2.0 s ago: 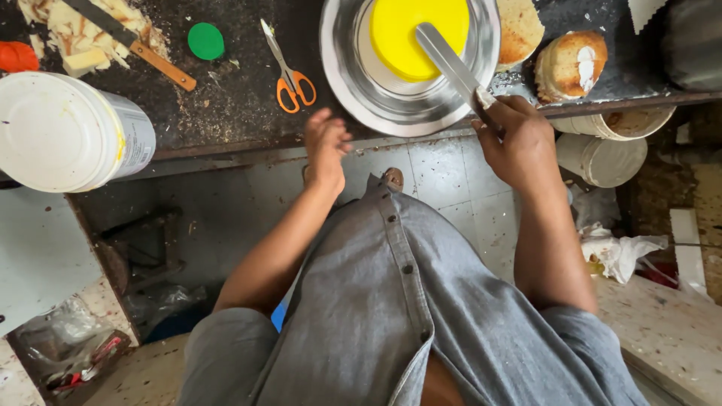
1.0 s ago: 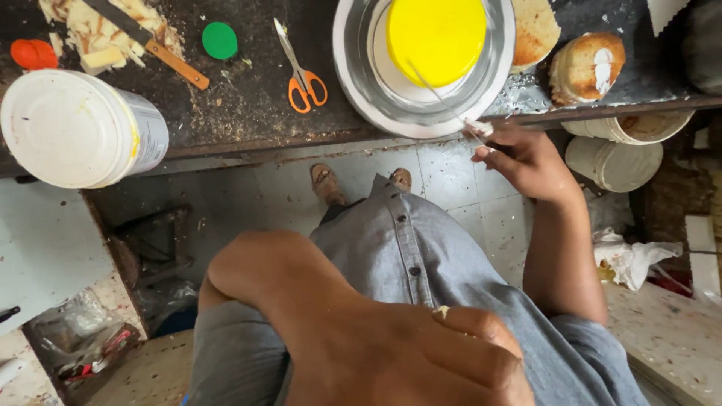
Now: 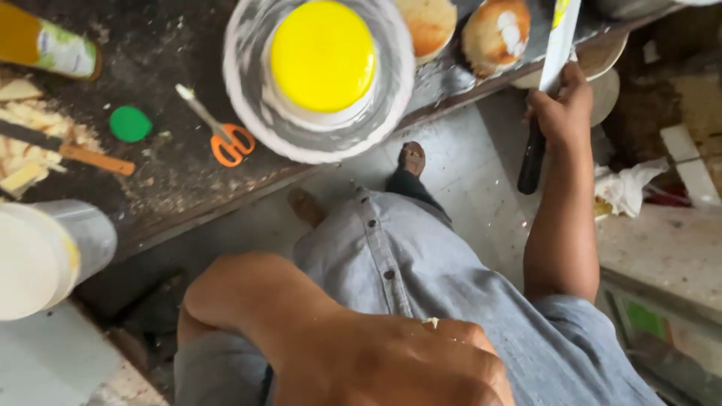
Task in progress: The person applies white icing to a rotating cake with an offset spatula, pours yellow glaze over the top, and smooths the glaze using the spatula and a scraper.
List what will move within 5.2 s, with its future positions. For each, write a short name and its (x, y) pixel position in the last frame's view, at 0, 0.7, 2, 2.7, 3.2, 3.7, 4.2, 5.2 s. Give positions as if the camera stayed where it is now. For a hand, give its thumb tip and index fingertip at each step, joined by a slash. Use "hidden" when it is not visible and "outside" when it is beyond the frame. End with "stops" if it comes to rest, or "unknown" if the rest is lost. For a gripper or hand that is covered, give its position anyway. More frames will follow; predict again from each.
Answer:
black-handled icing spatula: (553, 70) (531, 8) (519, 27) stops
yellow-glazed white cake: (323, 59) (323, 59) (323, 59) (319, 67) (306, 62) (313, 65) stops
white triangular serrated scraper: outside outside hidden (421, 73) (387, 69) (380, 76) (381, 89) (376, 93)
left hand: outside (593, 207)/(600, 108) (278, 249)/(181, 209) (232, 88)/(250, 90) (294, 161)/(297, 163) (246, 145)/(254, 139) (236, 137)/(242, 131) (293, 153)/(293, 155)
right hand: (532, 93)/(542, 64) (536, 14)/outside (343, 167)/(338, 152) (437, 99)/(442, 104) (410, 98)/(414, 106) (399, 111)/(399, 104) (399, 122)/(398, 113) (388, 129)/(391, 118)

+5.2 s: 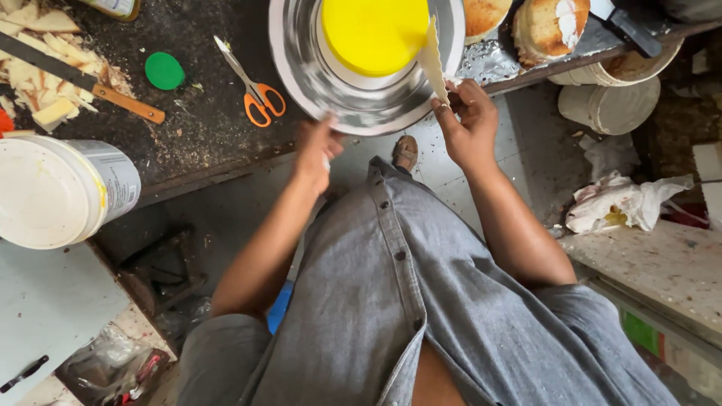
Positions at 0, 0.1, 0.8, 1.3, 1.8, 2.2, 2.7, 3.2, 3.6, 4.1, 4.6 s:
white triangular serrated scraper: (432, 61) (429, 61) (428, 65) (426, 68) (430, 67) (427, 75) (430, 64) (431, 67) (430, 59) (443, 86) (589, 32)
left hand: (330, 116)/(328, 119) (292, 96)/(294, 96) (340, 124)/(342, 126) (311, 106)/(310, 104) (292, 94)/(294, 95) (286, 92)/(286, 94) (291, 111)/(297, 106) (333, 129)/(336, 128) (329, 123)/(332, 123) (328, 122)/(331, 120) (297, 102)/(309, 101)
right hand: (436, 102)/(440, 90) (433, 102)/(438, 95) (429, 109)/(436, 89) (428, 111)/(433, 90) (428, 110)/(435, 90) (428, 118)/(434, 100) (426, 106)/(432, 83) (428, 109)/(434, 86) (423, 102)/(431, 78) (446, 118)/(451, 103) (593, 66)/(598, 50)

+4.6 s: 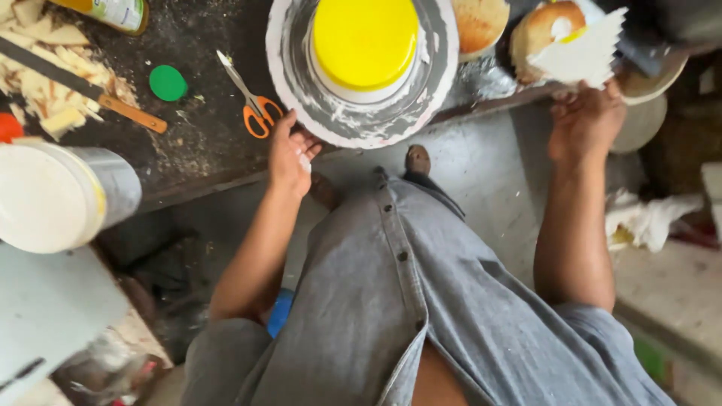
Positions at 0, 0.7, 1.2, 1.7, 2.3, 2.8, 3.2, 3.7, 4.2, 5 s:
white triangular serrated scraper: (584, 52) outside stops
white cabinet door: hidden outside outside outside outside outside (99, 344) stops
left hand: (292, 113)/(305, 113) (252, 203)/(277, 150) (184, 226)/(190, 193) (74, 249)/(75, 215) outside outside outside outside outside outside
right hand: (586, 85)/(592, 70) (542, 59)/(550, 42) (331, 186)/(308, 149) (206, 191)/(182, 168) (175, 344)/(151, 346) outside unknown

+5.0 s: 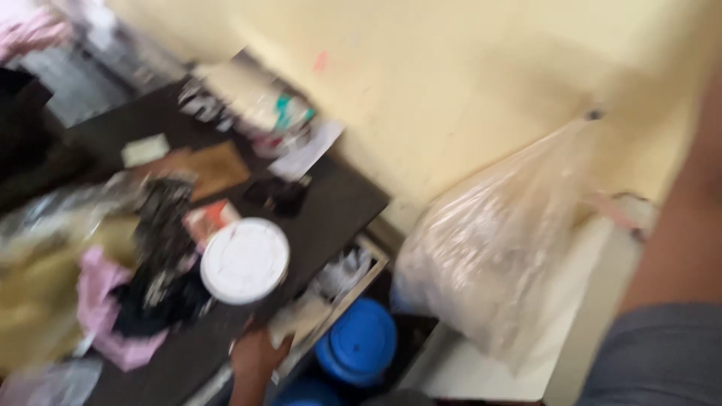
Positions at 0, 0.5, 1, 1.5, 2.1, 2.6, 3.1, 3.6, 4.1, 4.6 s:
left hand: (292, 336)/(266, 325) outside outside outside outside outside unknown
right hand: (451, 108)/(468, 101) outside outside outside outside unknown

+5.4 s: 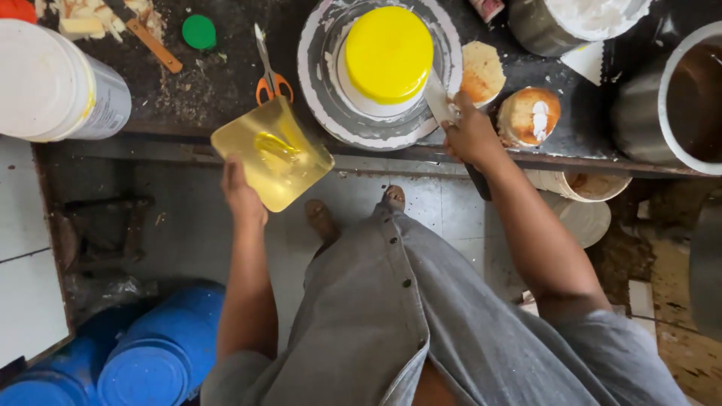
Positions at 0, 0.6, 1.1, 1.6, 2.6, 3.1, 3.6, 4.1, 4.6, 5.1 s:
black-handled icing spatula: (447, 118) (418, 123) (407, 138) (385, 165) (315, 227) (264, 252) (322, 255) (368, 237) (243, 359) outside
yellow-glazed white cake: (387, 58) (387, 58) (375, 75) (347, 114) (272, 193) (218, 243) (264, 242) (249, 306) outside outside
square gold cake board: (272, 152) (313, 150) (329, 146) (323, 155) (236, 206) (232, 244) (278, 245) (271, 313) outside outside
left hand: (231, 159)/(239, 145) (271, 144)/(282, 136) (288, 136)/(301, 127) (280, 142)/(299, 131) (208, 236)/(226, 216) (201, 276)/(207, 253) (255, 281)/(254, 262) (246, 357)/(242, 334) outside outside
right hand: (445, 123)/(449, 100) (415, 130)/(417, 109) (410, 148)/(414, 127) (390, 175)/(386, 152) (317, 215)/(302, 200) (274, 254)/(277, 243) (327, 254)/(331, 244) (375, 237)/(375, 223) (259, 361)/(239, 352) outside

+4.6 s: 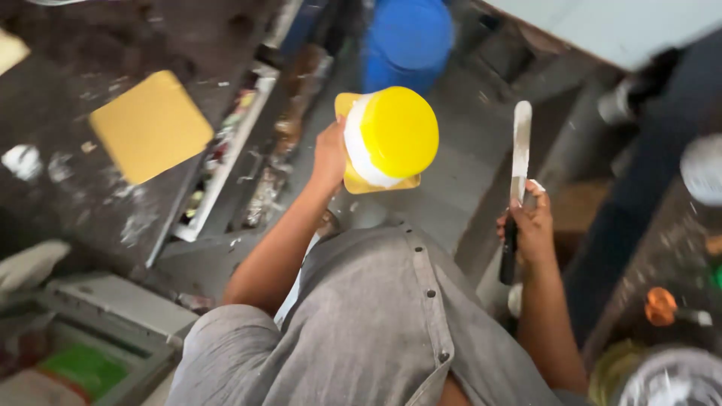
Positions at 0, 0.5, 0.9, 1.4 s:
black-handled icing spatula: (518, 189) (364, 50) (233, 7) (99, 55)
yellow-glazed white cake: (395, 135) (271, 127) (210, 137) (198, 177)
square gold cake board: (375, 144) (251, 134) (203, 158) (185, 186)
left hand: (342, 117)/(359, 125) (222, 157)/(225, 152) (190, 196)/(176, 189) (169, 220)/(150, 216)
right hand: (511, 202)/(521, 187) (360, 77)/(374, 33) (254, 44)/outside (137, 46)/(132, 42)

